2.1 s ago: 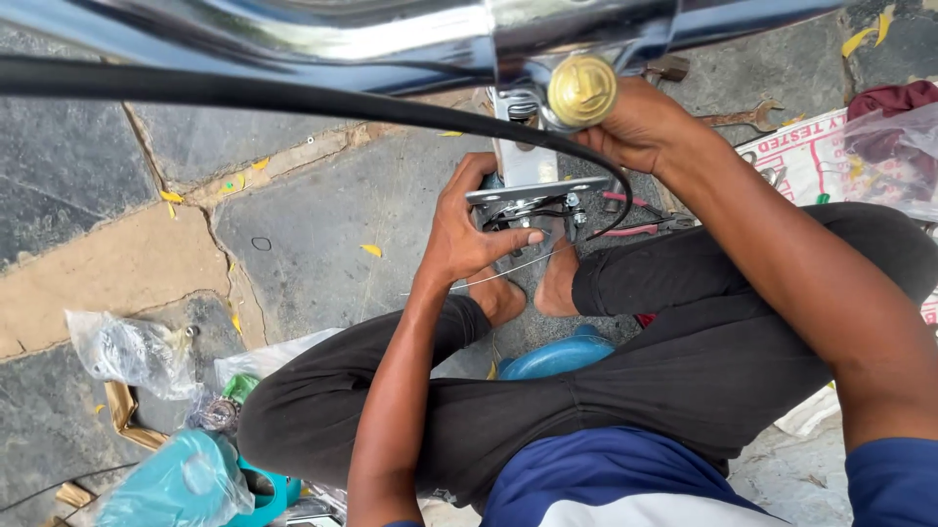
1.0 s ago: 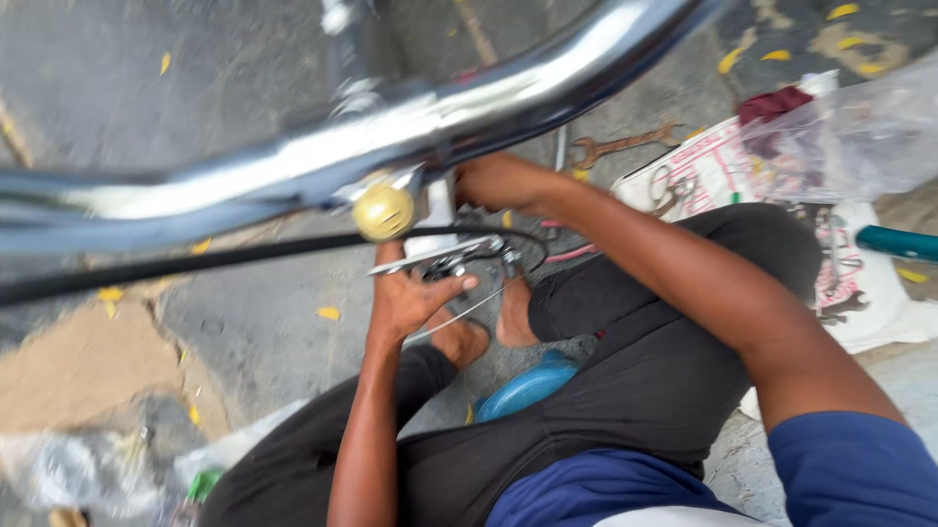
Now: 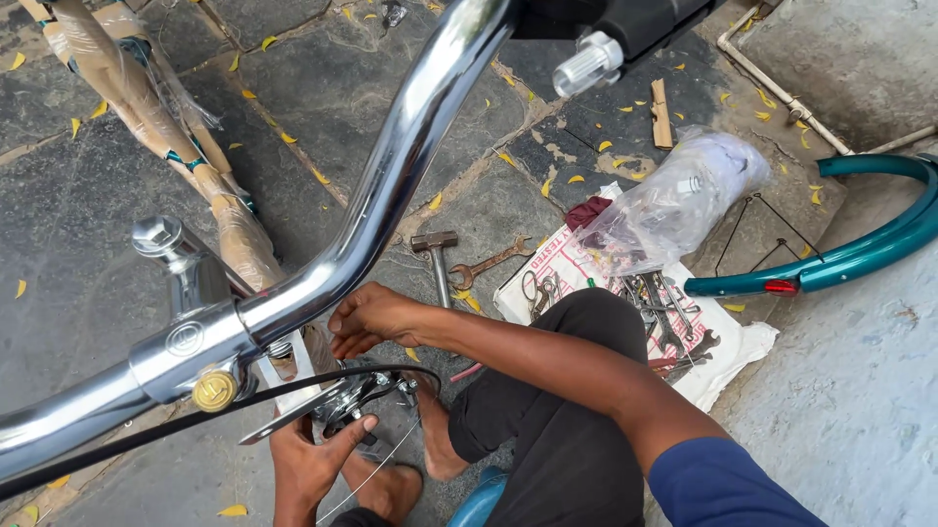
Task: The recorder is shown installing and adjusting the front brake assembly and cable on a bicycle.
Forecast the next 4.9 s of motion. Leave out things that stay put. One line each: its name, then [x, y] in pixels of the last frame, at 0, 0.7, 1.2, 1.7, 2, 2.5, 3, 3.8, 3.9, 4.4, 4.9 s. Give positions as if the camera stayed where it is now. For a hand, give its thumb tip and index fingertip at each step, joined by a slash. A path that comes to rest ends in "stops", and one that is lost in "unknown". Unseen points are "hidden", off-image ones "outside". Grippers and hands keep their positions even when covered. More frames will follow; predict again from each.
black brake caliper: [356, 395] [357, 410] [357, 411] [357, 403] [361, 409] [360, 414] [356, 411] [357, 401] [356, 400] [360, 374] [353, 377]
black brake cable with steel inner wire: [249, 400] [249, 400] [249, 400] [249, 400] [249, 400] [249, 400] [249, 400] [249, 400] [249, 400] [249, 400] [366, 343]
left hand: [369, 422]/[344, 390] [380, 437]/[327, 389] [379, 438]/[330, 395] [367, 430]/[315, 379] [368, 433]/[290, 378] [375, 440]/[277, 381] [374, 436]/[272, 382] [369, 428]/[266, 386] [369, 423]/[276, 387] [368, 389]/[282, 362] [367, 389]/[280, 368]
right hand: [336, 327]/[334, 333] [341, 365]/[325, 365] [343, 367]/[343, 366] [328, 365]/[317, 366] [329, 376]/[312, 378] [338, 375]/[343, 373] [337, 366]/[335, 366] [328, 355]/[317, 351] [322, 352]/[317, 350] [326, 330]/[330, 330] [426, 333]/[422, 330]

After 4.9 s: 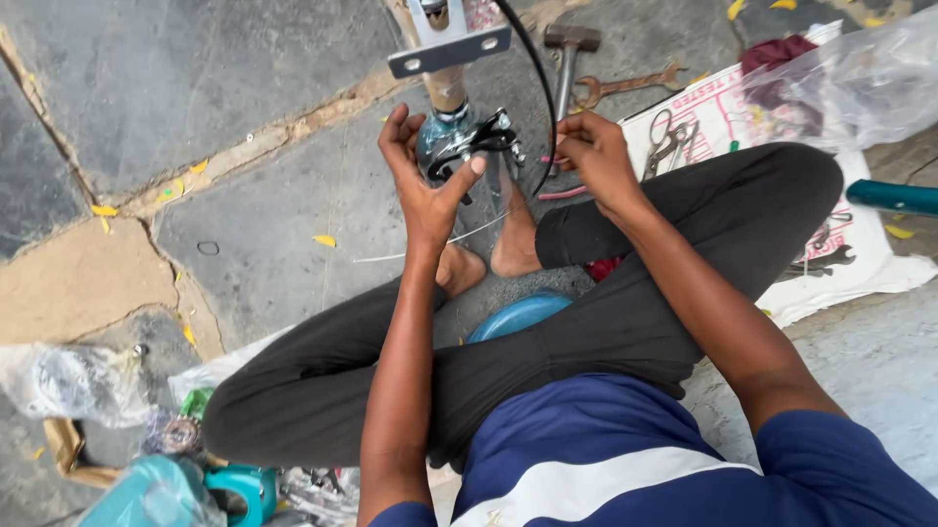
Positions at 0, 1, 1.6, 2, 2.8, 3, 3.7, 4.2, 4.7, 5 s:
black brake caliper: [472, 143] [498, 122] [503, 123] [503, 122] [505, 124] stops
black brake cable with steel inner wire: [539, 66] [501, 18] [503, 26] [506, 22] [512, 28] [516, 26] [533, 14] outside outside outside
left hand: [481, 162]/[400, 110] [518, 148]/[524, 156] [508, 154]/[522, 156] [508, 153]/[522, 157] [510, 154]/[519, 158] [510, 155]/[520, 156] [566, 227]/[555, 195] [561, 224]/[564, 217] [552, 220]/[551, 219] [528, 225]/[531, 224]
right hand: [550, 136]/[546, 132] [546, 141]/[522, 133] [547, 138]/[522, 134] [546, 137]/[522, 134] [549, 141]/[523, 135] [551, 140]/[525, 133] [575, 225]/[565, 212] [799, 81]/[759, 78] [716, 137]/[686, 133] [813, 102]/[768, 72]

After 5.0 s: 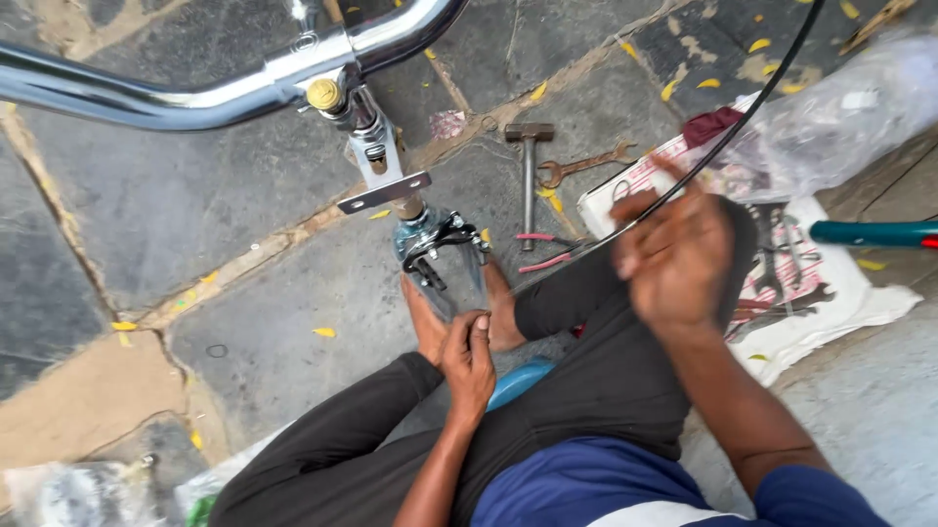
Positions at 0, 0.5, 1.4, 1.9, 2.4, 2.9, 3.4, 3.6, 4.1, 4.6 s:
black brake cable with steel inner wire: [740, 124] [599, 114] [514, 149] [545, 161] [524, 156] [515, 162] [516, 162] [514, 163] [451, 184] [427, 185]
left hand: [484, 317]/[489, 314] [524, 341]/[526, 328] [498, 273]/[501, 259] [470, 252]/[460, 238] [472, 226]/[458, 222] [473, 227]/[459, 220] [472, 228]/[457, 217] [472, 228]/[457, 216] [466, 241]/[459, 235] [486, 259]/[475, 253]
right hand: [665, 212]/[628, 190] [565, 226]/[540, 215] [512, 214]/[504, 211] [504, 211]/[495, 209] [485, 200]/[481, 194] [474, 204]/[471, 198] [474, 205]/[471, 199] [472, 205]/[469, 199] [460, 226]/[455, 214] [445, 210]/[447, 202]

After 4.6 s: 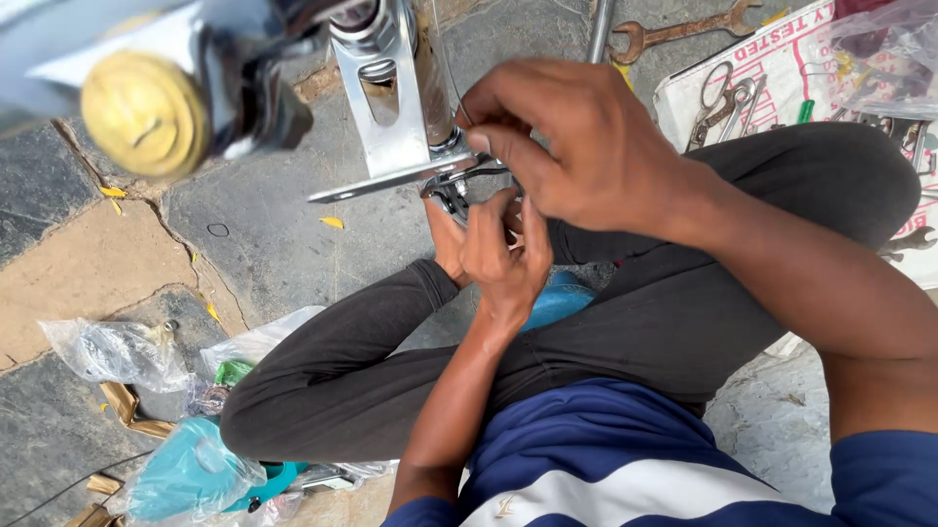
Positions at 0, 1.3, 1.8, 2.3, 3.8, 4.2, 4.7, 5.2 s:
black brake cable with steel inner wire: [451, 81] hidden [397, 158] [407, 320] [515, 268] [675, 85] [580, 138] [583, 151]
pink-handled pliers: [583, 189] [583, 189] [583, 189] [583, 189] [583, 189] [583, 189] [583, 189] [632, 153]
left hand: [526, 188]/[512, 180] [525, 194]/[513, 194] [522, 174]/[518, 186] [571, 222]/[564, 223] [474, 225]/[488, 222] [495, 230]/[498, 234] [488, 260]/[477, 246] [518, 244]/[526, 244]
right hand: [479, 137]/[483, 121] [491, 170]/[461, 153] [492, 168]/[478, 158] [492, 117]/[497, 110] [563, 148]/[569, 154] [583, 109]/[600, 101] [629, 112]/[636, 112] [609, 132]/[607, 137]

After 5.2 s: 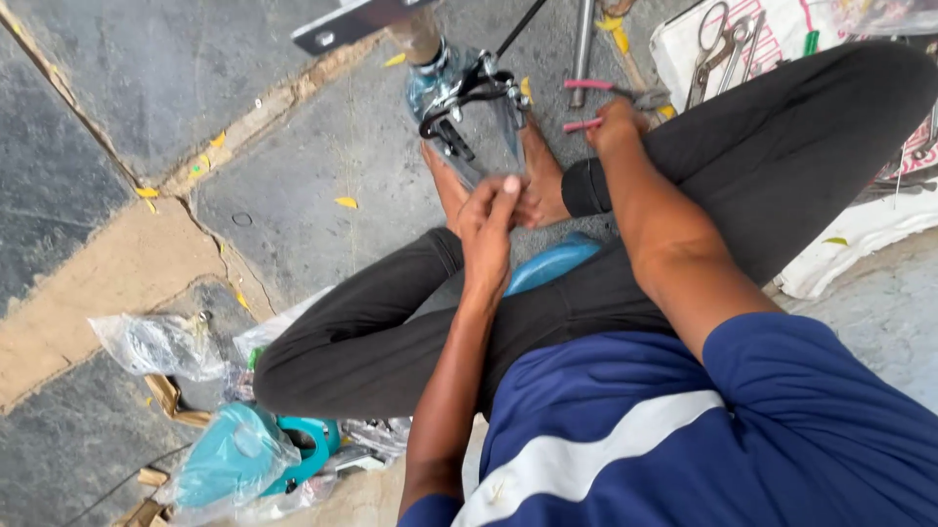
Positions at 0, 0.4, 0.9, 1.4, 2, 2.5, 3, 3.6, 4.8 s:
black brake caliper: [472, 95] [472, 95] [472, 95] [436, 132] [433, 121] [432, 123] [426, 130] [434, 124] [457, 127]
black brake cable with steel inner wire: [522, 25] [446, 112] [446, 112] [446, 112] [446, 112] [446, 112] [446, 112] hidden outside
pink-handled pliers: [616, 101] [636, 80] [476, 268] [503, 251] [517, 226] [519, 222] [531, 218] [508, 233] [432, 178]
left hand: [509, 189]/[518, 192] [509, 145]/[407, 160] [517, 131]/[401, 161] [504, 131]/[384, 166] [492, 126]/[393, 156] [488, 129]/[393, 157] [471, 143]/[378, 160] [489, 139]/[393, 156] [505, 136]/[411, 155]
right hand: [606, 105]/[604, 111] [668, 51]/[667, 58] [657, 147]/[650, 165] [584, 230]/[570, 220] [571, 228]/[568, 231] [574, 226]/[569, 228] [577, 224]/[573, 226] [554, 253]/[565, 241] [507, 127]/[511, 112]

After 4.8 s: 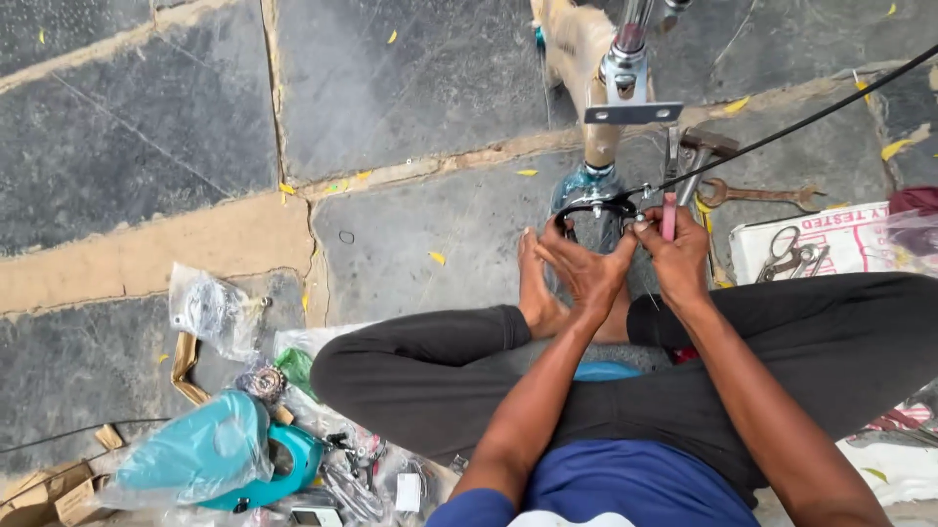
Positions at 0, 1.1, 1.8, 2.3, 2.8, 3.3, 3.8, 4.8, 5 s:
black brake caliper: [598, 208] [610, 203] stops
black brake cable with steel inner wire: [791, 126] [679, 186] [679, 186] hidden hidden hidden hidden hidden hidden
pink-handled pliers: [671, 193] [676, 272] [679, 282] [673, 272] [682, 275] [667, 272] [680, 270] [674, 271] [670, 271]
right hand: [635, 224]/[642, 215] [655, 318]/[679, 278] [665, 324]/[644, 302] [660, 317]/[683, 278] [664, 321]/[649, 295] [658, 313]/[673, 291] [654, 318]/[674, 280] [654, 299]/[660, 292] [647, 299]/[654, 292]

